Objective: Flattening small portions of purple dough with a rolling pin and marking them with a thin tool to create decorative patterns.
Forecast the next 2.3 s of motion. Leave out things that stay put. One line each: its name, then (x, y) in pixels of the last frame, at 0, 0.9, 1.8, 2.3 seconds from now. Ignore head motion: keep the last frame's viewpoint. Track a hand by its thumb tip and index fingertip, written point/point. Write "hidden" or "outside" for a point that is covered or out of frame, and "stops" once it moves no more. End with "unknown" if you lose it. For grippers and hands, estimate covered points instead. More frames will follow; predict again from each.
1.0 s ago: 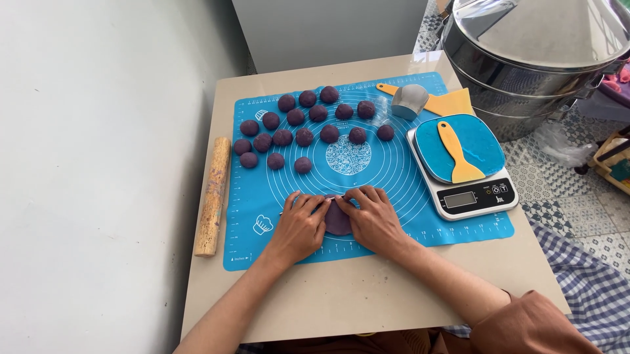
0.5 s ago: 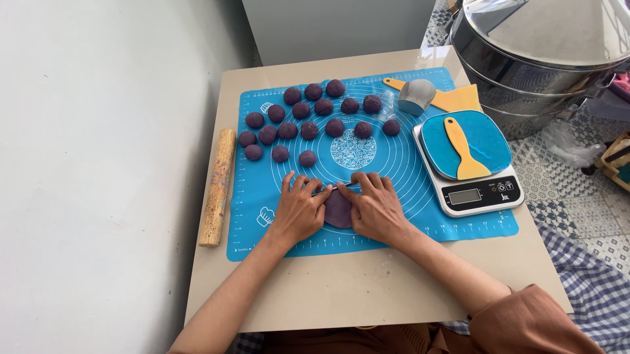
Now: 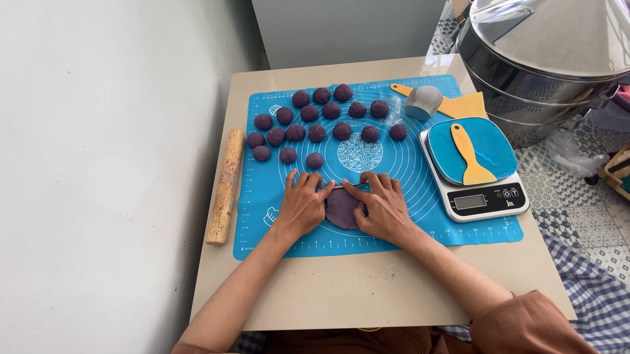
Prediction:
flattened purple dough piece: (342, 209) (341, 208) (346, 218) (344, 223)
thin metal stick: (337, 187) (336, 180) (320, 188) (320, 188)
left hand: (317, 195)/(333, 185) (314, 190)/(316, 190) (349, 218)/(350, 210) (355, 223)/(349, 222)
right hand: (361, 208)/(344, 185) (365, 212)/(355, 214) (348, 213)/(346, 202) (345, 212)/(346, 208)

